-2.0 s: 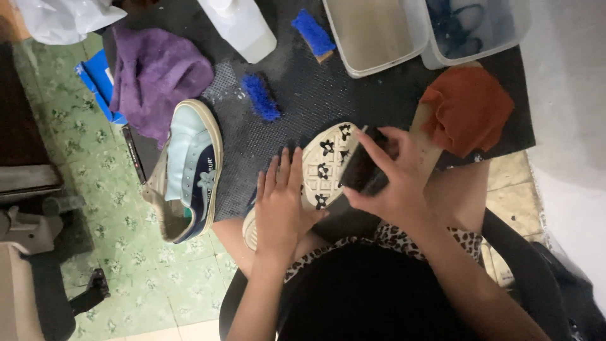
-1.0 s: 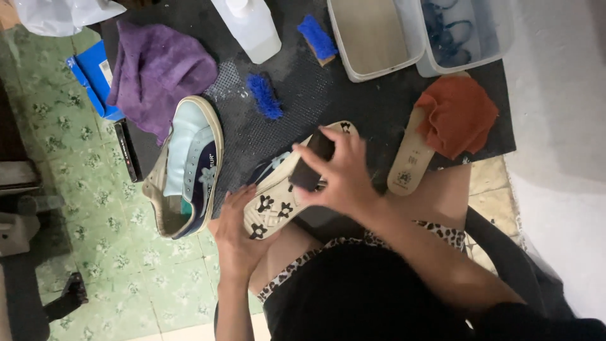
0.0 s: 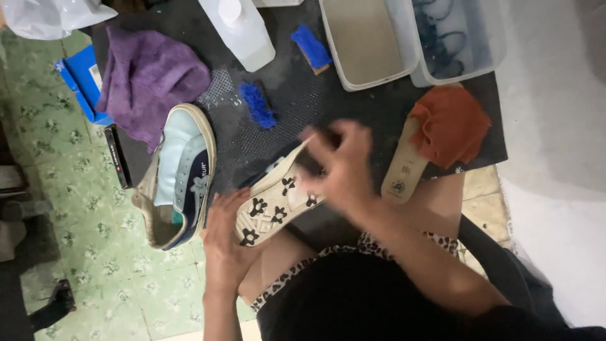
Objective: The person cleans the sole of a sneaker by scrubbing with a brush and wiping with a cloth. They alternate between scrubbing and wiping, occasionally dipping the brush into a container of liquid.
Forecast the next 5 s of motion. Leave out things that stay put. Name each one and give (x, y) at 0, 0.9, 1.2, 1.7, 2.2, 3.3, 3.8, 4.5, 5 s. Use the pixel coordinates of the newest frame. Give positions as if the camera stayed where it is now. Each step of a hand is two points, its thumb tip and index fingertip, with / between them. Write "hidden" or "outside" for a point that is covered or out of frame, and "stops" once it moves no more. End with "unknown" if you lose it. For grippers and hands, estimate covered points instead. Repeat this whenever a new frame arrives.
dark scrub brush with pale bristles: (317, 153) (281, 194) (298, 172) (336, 158) (306, 196) (444, 24) outside outside outside
left hand: (278, 231)/(247, 196) (275, 229)/(253, 194) (279, 234)/(254, 195) (283, 228)/(253, 194) (272, 229)/(246, 189) (274, 221)/(248, 183) (274, 218)/(248, 181) (279, 223)/(249, 189) (279, 225)/(250, 189)
right hand: (298, 167)/(304, 133) (267, 222)/(268, 186) (277, 190)/(275, 161) (314, 172)/(327, 139) (292, 221)/(296, 183) (457, 56)/outside (510, 25)/outside outside outside

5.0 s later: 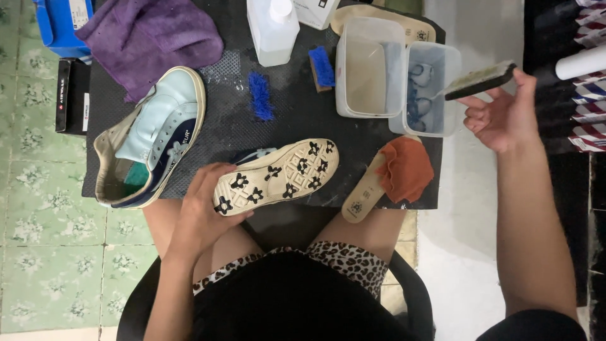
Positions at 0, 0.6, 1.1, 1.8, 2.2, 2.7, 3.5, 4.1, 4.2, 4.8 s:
dark scrub brush with pale bristles: (479, 81) (498, 74) (523, 67) (564, 55) hidden hidden (465, 90) (480, 101) (453, 109) (446, 142)
left hand: (251, 212)/(235, 169) (250, 210)/(235, 167) (250, 209)/(234, 166) (251, 206)/(236, 165) (249, 206)/(234, 161) (250, 199)/(238, 155) (250, 205)/(240, 160) (248, 207)/(239, 160) (248, 207)/(238, 161) (250, 197)/(214, 148)
right hand: (510, 70)/(487, 91) (533, 67)/(517, 80) (596, 91)/(595, 88) (594, 79)/(574, 52) (525, 72)/(524, 61) unknown

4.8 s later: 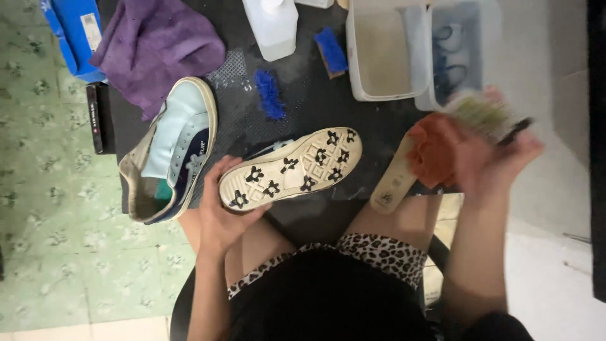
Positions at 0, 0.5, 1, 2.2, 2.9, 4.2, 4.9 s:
sneaker with black flower-patterned cream sole: (290, 168) (289, 167) (295, 168) (293, 165) (295, 174) (304, 169) (280, 181)
dark scrub brush with pale bristles: (485, 118) (311, 171) (355, 158) (270, 192) (286, 197) (271, 210) (379, 136)
left hand: (269, 204)/(226, 159) (271, 205)/(238, 164) (277, 209)/(241, 170) (275, 215)/(246, 183) (279, 222)/(253, 188) (290, 221)/(262, 190) (280, 240)/(233, 197)
right hand: (520, 132)/(484, 94) (295, 185)/(305, 153) (323, 176)/(339, 146) (258, 197)/(266, 157) (270, 211)/(278, 177) (262, 231)/(246, 204) (393, 156)/(370, 133)

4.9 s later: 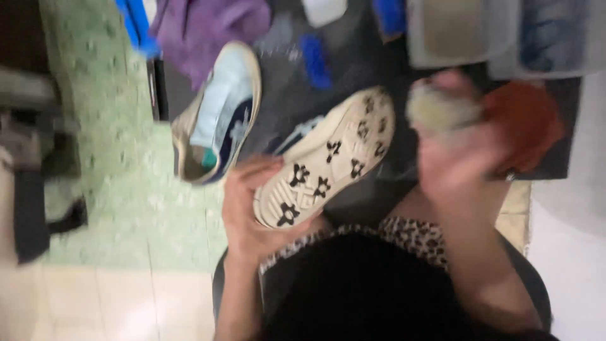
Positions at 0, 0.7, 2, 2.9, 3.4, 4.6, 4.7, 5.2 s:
sneaker with black flower-patterned cream sole: (324, 159) (335, 185) (325, 151) (313, 126) (315, 127) (313, 124) (316, 129) (318, 125)
dark scrub brush with pale bristles: (443, 110) (477, 161) (412, 126) stops
orange cloth: (521, 123) (521, 123) (504, 132) (285, 161) (334, 181) (291, 142) (303, 154) (310, 136)
left hand: (322, 222)/(276, 173) (322, 264)/(258, 213) (320, 201)/(273, 168) (303, 171)/(265, 133) (304, 193)/(274, 135) (293, 167)/(277, 136) (296, 165)/(280, 136) (308, 179)/(274, 128)
right hand: (457, 135)/(430, 108) (525, 178)/(474, 134) (524, 132)/(555, 123) (280, 173)/(269, 151) (329, 178)/(322, 154) (259, 175)/(250, 160) (284, 190)/(266, 177) (288, 146)/(284, 128)

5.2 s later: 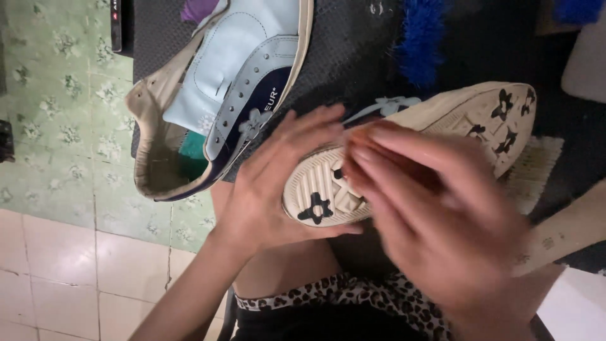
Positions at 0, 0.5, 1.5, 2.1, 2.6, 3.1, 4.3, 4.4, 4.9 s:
sneaker with black flower-patterned cream sole: (412, 147) (410, 151) (414, 155) (414, 154) (412, 161) stops
orange cloth: (388, 161) (397, 232) (391, 203) (351, 180) (338, 219) (446, 297) (343, 253) (371, 232) (338, 239)
left hand: (360, 227)/(329, 129) (357, 227)/(335, 142) (359, 223)/(340, 143) (355, 217)/(336, 143) (350, 220)/(335, 148) (351, 220)/(334, 141) (354, 217)/(335, 137) (356, 219)/(337, 138) (351, 214)/(336, 140)
right hand: (355, 178)/(363, 148) (391, 236)/(382, 216) (377, 206)/(379, 179) (338, 182)/(337, 172) (344, 233)/(332, 224) (461, 239)/(460, 257) (338, 263)/(325, 246) (354, 246)/(344, 225) (340, 245)/(330, 236)

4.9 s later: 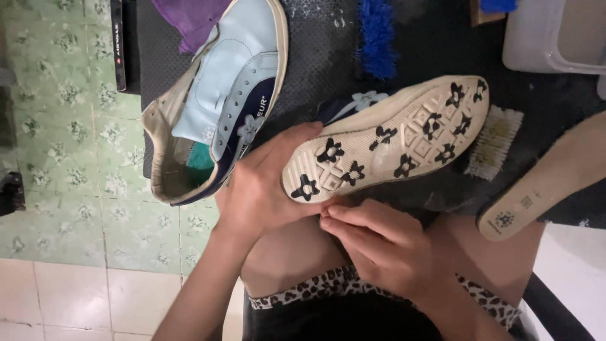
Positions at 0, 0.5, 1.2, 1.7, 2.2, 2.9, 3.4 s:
orange cloth: (331, 214) (329, 216) (349, 168) (340, 215) (356, 222) (374, 167) (371, 144)
right hand: (334, 220)/(323, 211) (329, 227)/(320, 216) (339, 182)/(340, 164) (341, 223)/(337, 211) (360, 230)/(356, 215) (355, 188)/(359, 168) (361, 163)/(366, 139)

